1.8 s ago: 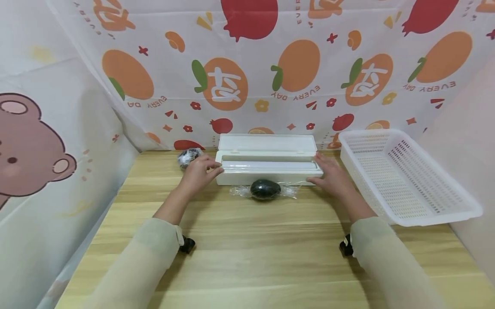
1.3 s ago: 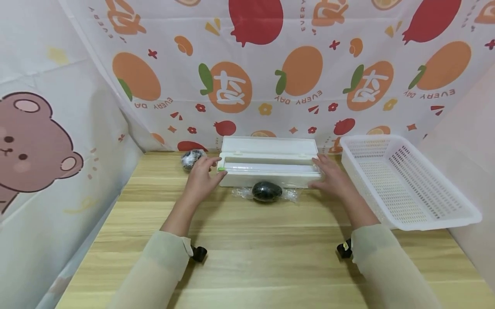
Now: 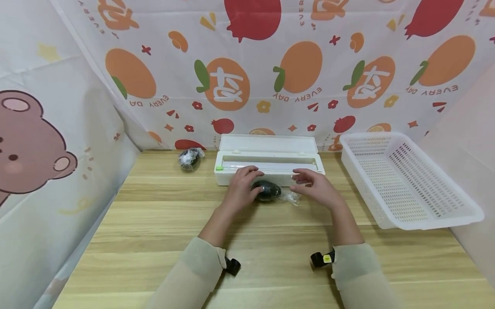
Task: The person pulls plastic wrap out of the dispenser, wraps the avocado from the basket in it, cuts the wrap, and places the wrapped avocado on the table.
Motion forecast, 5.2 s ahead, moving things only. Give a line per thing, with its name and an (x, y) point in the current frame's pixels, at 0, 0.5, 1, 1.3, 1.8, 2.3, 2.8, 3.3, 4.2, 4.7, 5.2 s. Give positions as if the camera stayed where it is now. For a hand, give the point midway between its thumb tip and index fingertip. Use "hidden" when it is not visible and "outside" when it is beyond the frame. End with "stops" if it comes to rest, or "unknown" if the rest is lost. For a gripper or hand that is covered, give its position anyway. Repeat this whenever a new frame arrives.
left hand: (251, 182) (251, 183) (252, 186) (251, 191) (249, 192) (247, 185) (246, 189) (246, 197) (244, 199) (245, 199) (250, 198)
right hand: (279, 179) (275, 188) (275, 199) (275, 190) (258, 190) (259, 194) (264, 190) (267, 192) (266, 189) (267, 192) (261, 194)

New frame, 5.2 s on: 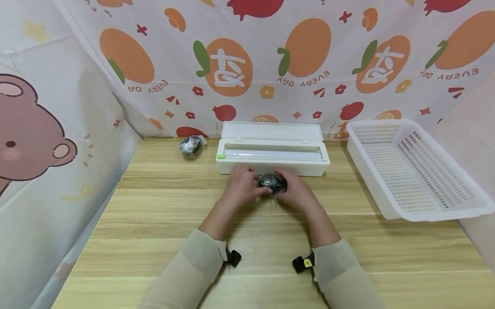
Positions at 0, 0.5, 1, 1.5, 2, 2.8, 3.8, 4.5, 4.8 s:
left hand: (252, 188) (256, 189) (256, 182) (250, 186) (255, 188) (258, 180) (259, 176) (254, 180) (255, 181)
right hand: (263, 184) (260, 189) (260, 189) (260, 188) (260, 182) (266, 168) (258, 172) (257, 173) (252, 178)

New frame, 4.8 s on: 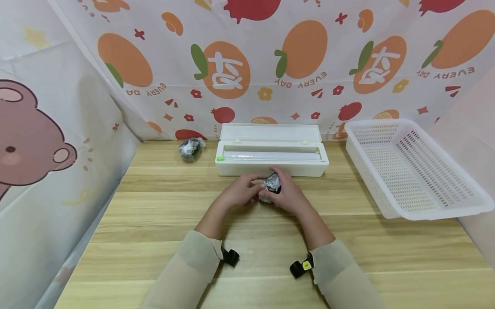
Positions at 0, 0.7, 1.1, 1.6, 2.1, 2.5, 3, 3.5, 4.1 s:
left hand: (254, 182) (254, 173) (261, 178) (264, 180) (266, 179) (263, 177) (260, 176) (259, 174) (256, 174)
right hand: (251, 179) (252, 179) (253, 180) (258, 180) (258, 180) (261, 176) (263, 173) (260, 174) (251, 183)

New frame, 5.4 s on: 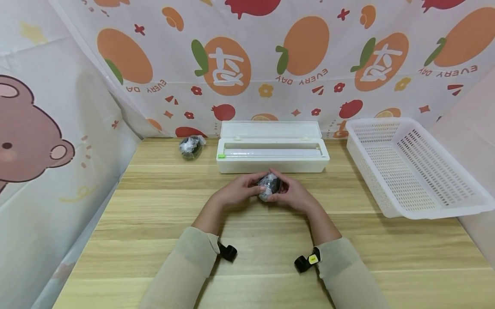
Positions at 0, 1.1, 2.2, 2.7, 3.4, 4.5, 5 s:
right hand: (255, 182) (255, 179) (255, 181) (254, 184) (256, 177) (273, 172) (267, 173)

